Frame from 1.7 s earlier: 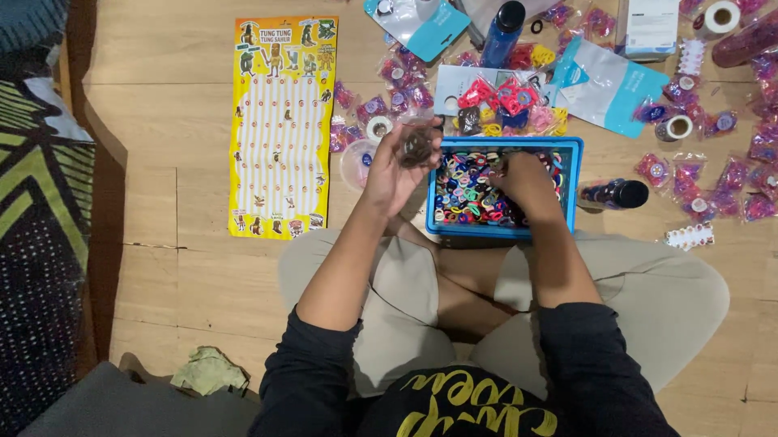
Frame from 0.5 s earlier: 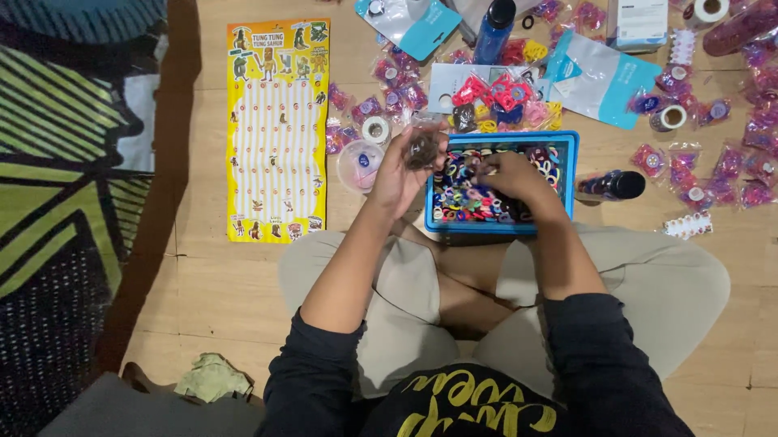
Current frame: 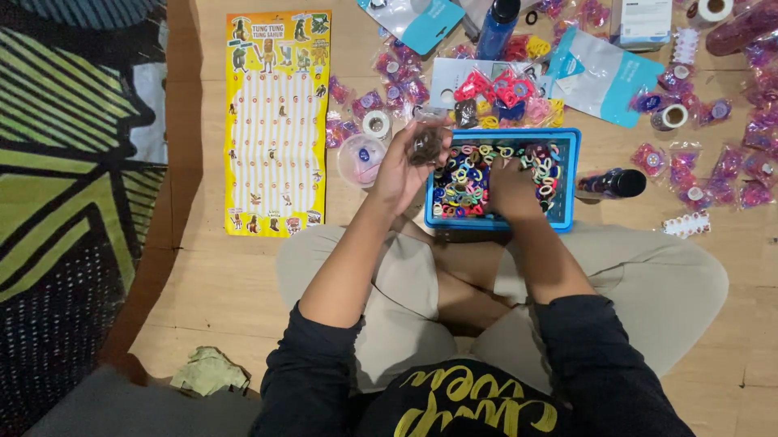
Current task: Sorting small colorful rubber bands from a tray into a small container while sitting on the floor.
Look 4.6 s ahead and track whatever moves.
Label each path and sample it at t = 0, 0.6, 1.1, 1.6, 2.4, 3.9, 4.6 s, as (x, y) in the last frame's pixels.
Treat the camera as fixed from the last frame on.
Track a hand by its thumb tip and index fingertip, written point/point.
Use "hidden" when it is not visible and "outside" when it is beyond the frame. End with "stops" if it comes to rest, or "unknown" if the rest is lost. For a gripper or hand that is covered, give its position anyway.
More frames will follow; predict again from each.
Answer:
right hand: (484, 203)/(503, 169) (496, 176)/(500, 169) (495, 176)/(490, 164) (480, 169)/(472, 163) (476, 141)/(475, 155) (497, 174)/(501, 173) (472, 178)/(464, 179)

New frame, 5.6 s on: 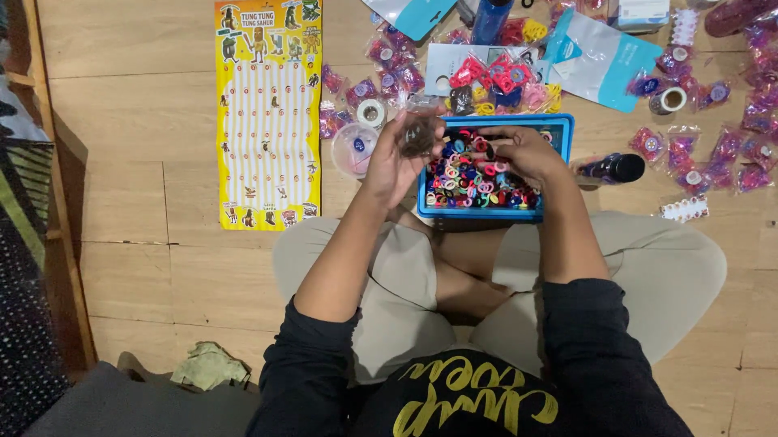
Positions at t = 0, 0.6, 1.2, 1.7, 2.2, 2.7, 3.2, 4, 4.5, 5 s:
small clear plastic bag of brown rubber bands: (416, 132) (417, 130) (417, 133) (421, 131) (421, 133) (419, 132) (421, 132) (427, 136) (498, 168) (511, 178)
left hand: (400, 113)/(442, 109) (400, 115)/(442, 109) (401, 114)/(442, 109) (407, 111)/(448, 109) (407, 112)/(446, 109) (404, 112)/(443, 109) (407, 111)/(445, 110) (416, 118)/(448, 115) (508, 184)/(501, 153) (525, 199)/(519, 162)
right hand: (492, 154)/(480, 132) (482, 147)/(474, 134) (505, 153)/(508, 148) (498, 177)/(523, 139) (497, 173)/(504, 157) (503, 164)/(510, 158) (470, 161)/(467, 158) (493, 156)/(484, 151) (534, 155)/(537, 147) (543, 165)/(538, 162)

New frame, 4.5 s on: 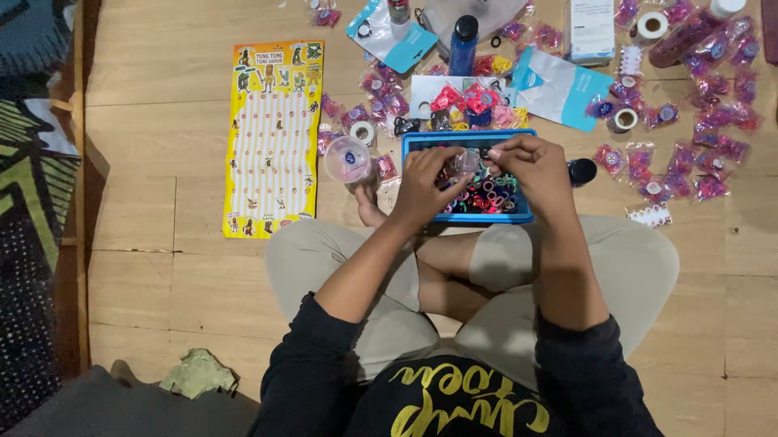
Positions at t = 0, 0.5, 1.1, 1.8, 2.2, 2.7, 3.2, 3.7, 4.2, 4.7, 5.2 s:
small clear plastic bag of brown rubber bands: (462, 164) (472, 170) (462, 187) (459, 188) (449, 178) (428, 158) (435, 165) (441, 172) (436, 167) stops
left hand: (472, 178)/(463, 150) (482, 185)/(474, 151) (476, 202)/(467, 170) (474, 198)/(466, 168) (465, 187)/(453, 161) (435, 159)/(431, 144) (422, 155)/(446, 152) (429, 155)/(455, 159) (423, 152)/(450, 154) stops
right hand: (492, 152)/(495, 147) (501, 161)/(498, 160) (486, 176)/(485, 166) (474, 184)/(478, 153) (490, 165)/(499, 143) (521, 153)/(524, 137) (475, 180)/(475, 179) (463, 164)/(462, 155) (502, 160)/(497, 161) (500, 187)/(501, 181) (497, 185)/(501, 186)

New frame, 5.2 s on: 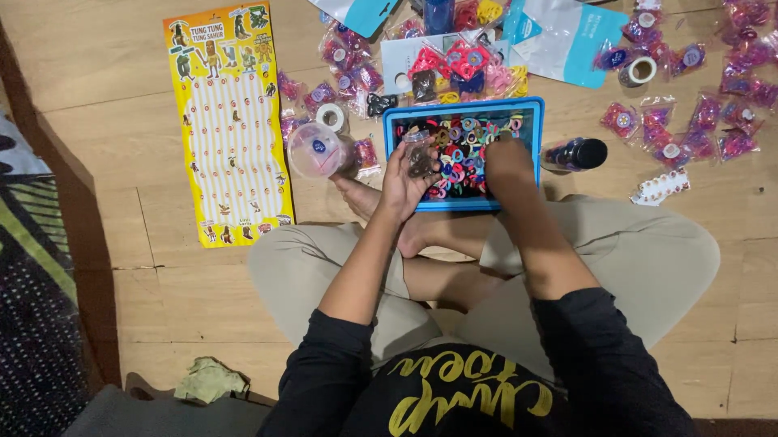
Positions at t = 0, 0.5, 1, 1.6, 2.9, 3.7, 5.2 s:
right hand: (492, 159)/(497, 160) (480, 164)/(484, 168) (460, 153)/(455, 147) (452, 158)/(449, 154) (450, 167)/(450, 152) (479, 161)/(496, 133) (476, 157)/(465, 124)

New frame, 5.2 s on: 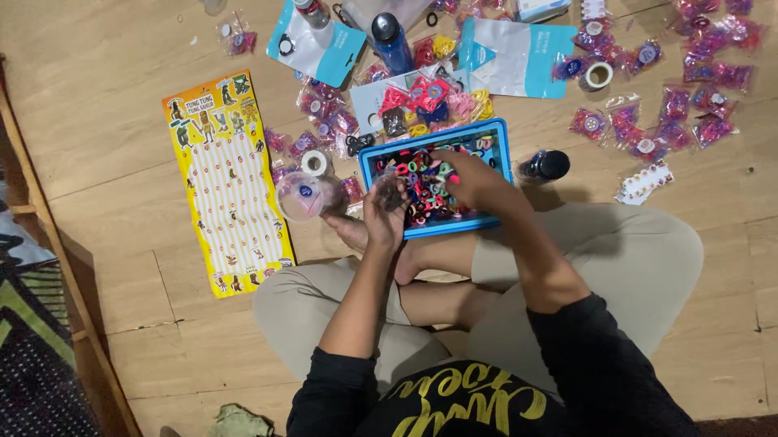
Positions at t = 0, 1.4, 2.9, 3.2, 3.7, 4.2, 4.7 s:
small clear plastic bag of brown rubber bands: (389, 192) (368, 190) (364, 194) (395, 207) (403, 227) (404, 234) (370, 199)
left hand: (371, 186)/(395, 172) (360, 193)/(366, 172) (347, 190)/(370, 172) (375, 193)/(406, 184) (397, 207)/(418, 201) (397, 210)/(420, 210) (360, 197)/(371, 195)
right hand: (445, 182)/(431, 153) (446, 198)/(427, 182) (416, 189)/(405, 183) (418, 187)/(413, 171) (409, 210)/(407, 209) (413, 221)/(402, 221) (441, 164)/(433, 169)

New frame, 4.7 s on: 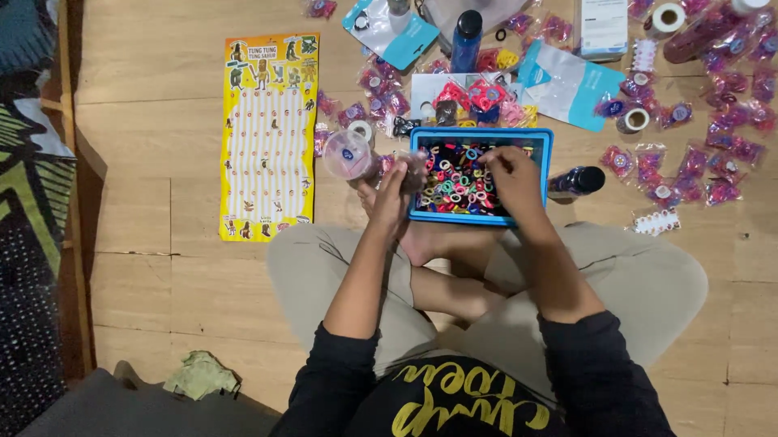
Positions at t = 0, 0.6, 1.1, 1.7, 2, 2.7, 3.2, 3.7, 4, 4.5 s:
small clear plastic bag of brown rubber bands: (412, 174) (417, 158) stops
left hand: (404, 168)/(413, 171) (406, 146)/(421, 142) (404, 147)/(419, 151) stops
right hand: (488, 156)/(480, 159) (471, 179)/(475, 179) (447, 202)/(449, 193) (437, 204)/(433, 193) (433, 185)/(431, 179) (468, 163)/(475, 163) (454, 190)/(456, 185) (486, 171)/(478, 166) (493, 172)/(495, 159) (474, 205)/(480, 170)

